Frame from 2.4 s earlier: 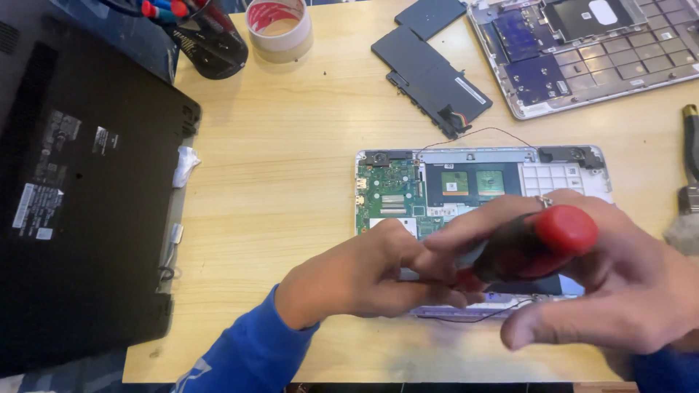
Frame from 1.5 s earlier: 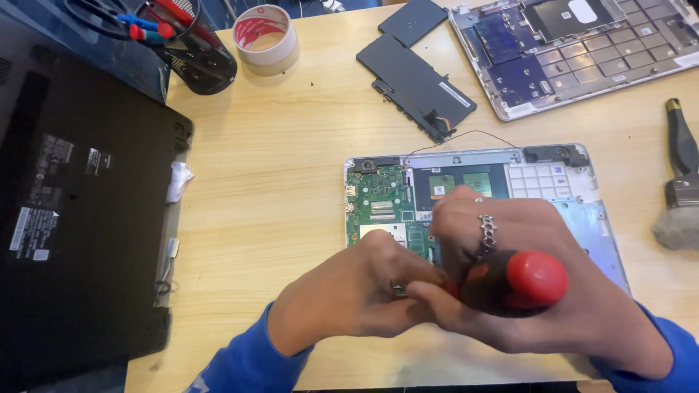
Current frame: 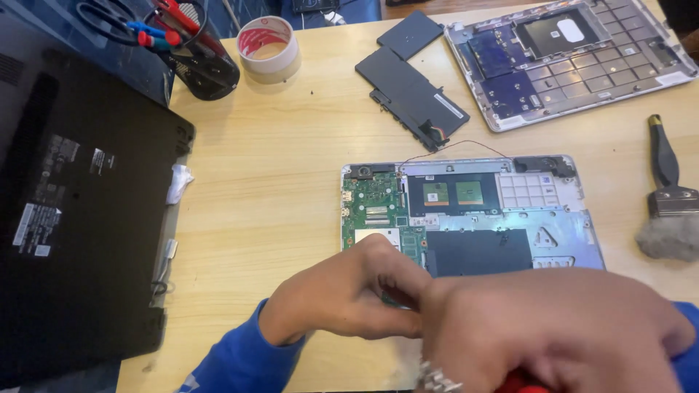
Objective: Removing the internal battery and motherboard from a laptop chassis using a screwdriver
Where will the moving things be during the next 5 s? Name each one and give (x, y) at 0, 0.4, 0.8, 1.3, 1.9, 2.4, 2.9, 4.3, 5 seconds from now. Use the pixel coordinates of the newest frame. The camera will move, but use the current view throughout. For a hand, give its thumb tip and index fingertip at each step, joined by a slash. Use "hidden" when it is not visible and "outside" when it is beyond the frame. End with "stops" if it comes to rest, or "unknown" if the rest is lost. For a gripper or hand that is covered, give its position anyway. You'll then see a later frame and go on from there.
red and black screwdriver: (516, 382) (496, 303) (488, 322) (476, 349) outside (631, 189) (591, 149) (575, 161) (596, 170)
left hand: (433, 326)/(431, 330) (434, 308)/(433, 304) (428, 323)/(417, 324) (435, 333)/(430, 328) (424, 333)/(428, 336) (346, 166)/(354, 164) (317, 113)/(309, 97) (364, 90)/(358, 112) (445, 150)/(442, 179)
right hand: (424, 267)/(424, 291) (412, 252)/(408, 241) outside (351, 387)/(374, 384) (402, 317)/(408, 300) (658, 169)/(638, 155) (661, 108)/(596, 141) (608, 142)/(578, 158) (632, 163)/(604, 164)

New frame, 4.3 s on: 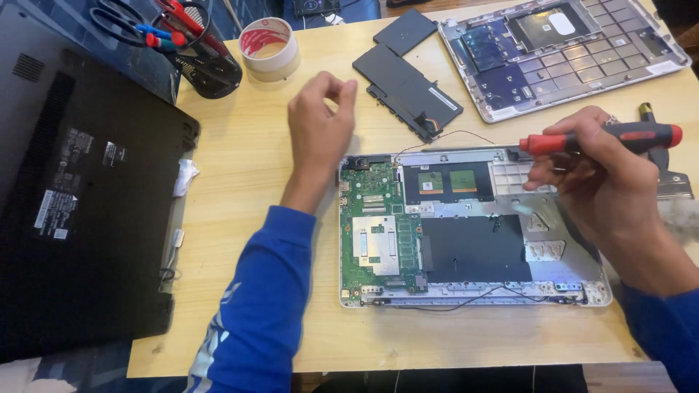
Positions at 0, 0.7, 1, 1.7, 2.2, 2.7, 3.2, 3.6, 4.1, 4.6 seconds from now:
red and black screwdriver: (552, 143) (570, 151) (562, 151) (564, 148) (556, 149) (554, 152) (566, 145) (576, 145) (570, 153) (442, 161)
left hand: (354, 83)/(349, 104) (427, 134)/(425, 162) (425, 137)/(420, 160) (418, 129)/(418, 150) (417, 128)/(422, 154) (421, 132)/(415, 153) (409, 125)/(420, 147) (387, 119)/(387, 141) (352, 163)/(357, 153) (347, 209)/(355, 154)
right hand: (580, 124)/(554, 140) (601, 142)/(577, 145) (589, 143)/(576, 144) (594, 141)/(576, 146) (587, 143)/(569, 145) (579, 144)/(567, 148) (599, 137)/(577, 140) (619, 127)/(587, 141) (599, 125)/(578, 147) (443, 127)/(461, 156)

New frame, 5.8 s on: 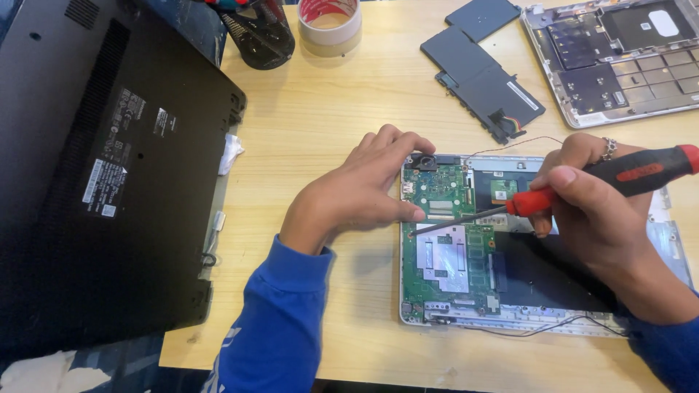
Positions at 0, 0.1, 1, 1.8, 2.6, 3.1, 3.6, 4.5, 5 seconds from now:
red and black screwdriver: (537, 201) (537, 201) (522, 198) (582, 164) (612, 141) (608, 144) (616, 142) (613, 149) (606, 150)
left hand: (422, 220)/(433, 160) (422, 220)/(432, 160) (421, 221)/(432, 159) (418, 213)/(436, 197) (441, 171)/(433, 185) (446, 164)/(439, 187) (442, 154)/(445, 185) (440, 161)/(439, 186) (444, 172)/(436, 188)
right hand: (552, 174)/(550, 190) (552, 175)/(550, 191) (523, 164)/(542, 199) (616, 128)/(613, 156) (657, 108)/(632, 138) (656, 110)/(627, 139) (667, 108)/(629, 134) (659, 116)/(641, 144) (640, 112)/(632, 145)

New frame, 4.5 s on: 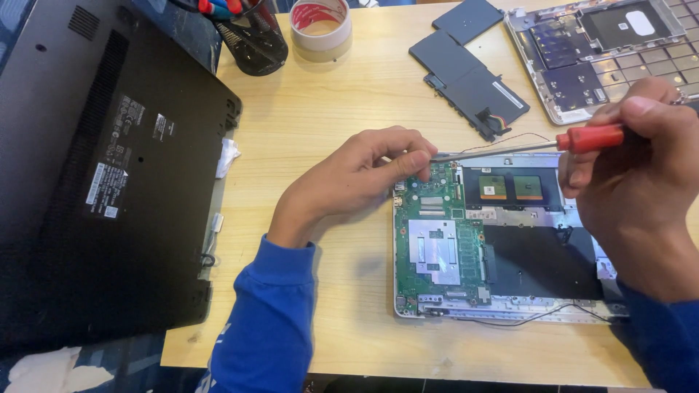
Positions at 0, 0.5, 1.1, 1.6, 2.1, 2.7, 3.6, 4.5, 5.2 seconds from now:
red and black screwdriver: (590, 139) (583, 140) (576, 140) (566, 142) (565, 142) (554, 158) (492, 114) (483, 119) (482, 116)
left hand: (427, 155)/(428, 180) (432, 165)/(425, 182) (431, 174)/(419, 183) (431, 182)/(417, 185) (432, 191)/(421, 186) (441, 190)/(443, 193) (420, 206)/(424, 201) (422, 210)/(426, 204) (406, 231)/(419, 189)
right hand: (630, 107)/(615, 133) (613, 103)/(607, 135) (609, 110)/(607, 133) (594, 111)/(595, 133) (590, 110)/(592, 133) (570, 111)/(586, 141) (440, 123)/(481, 162) (435, 132)/(476, 168) (434, 130)/(480, 163)

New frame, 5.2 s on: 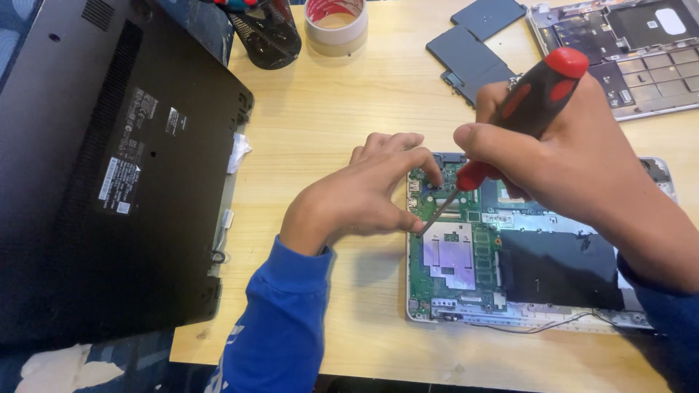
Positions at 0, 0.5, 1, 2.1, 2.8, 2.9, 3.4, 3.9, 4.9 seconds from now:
red and black screwdriver: (510, 122) (512, 124) (514, 126) (516, 128) (498, 189) (484, 206) (459, 199) (480, 182) (448, 169)
left hand: (420, 235)/(435, 192) (418, 233)/(433, 192) (417, 233)/(434, 192) (417, 233)/(433, 194) (439, 219)/(437, 218) (416, 214)/(436, 223) (420, 232)/(416, 227) (421, 222)/(435, 221) (434, 233)/(442, 212)
right hand: (457, 135)/(505, 171) (457, 135)/(503, 172) (455, 137)/(491, 175) (457, 140)/(483, 178) (442, 186)/(491, 219) (437, 194)/(486, 228) (428, 235)/(402, 196) (422, 192)/(485, 193) (441, 222)/(419, 182)

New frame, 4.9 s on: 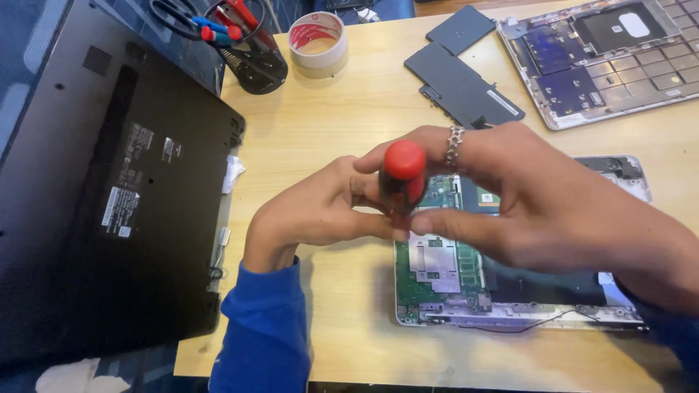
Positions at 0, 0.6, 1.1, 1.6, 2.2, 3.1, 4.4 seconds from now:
red and black screwdriver: (402, 183) (454, 212) (445, 276) (442, 208) (437, 176) (436, 180) (451, 181)
left hand: (407, 241)/(415, 221) (418, 248)/(410, 241) (412, 253)/(416, 245) (413, 243)/(426, 221) (413, 235)/(413, 230) (425, 233)/(408, 196) (429, 232)/(419, 196)
right hand: (399, 231)/(378, 197) (393, 254)/(424, 224) (367, 272)/(433, 260) (391, 218)/(439, 171) (425, 200)/(385, 162) (390, 206)/(457, 172) (390, 212)/(417, 186)

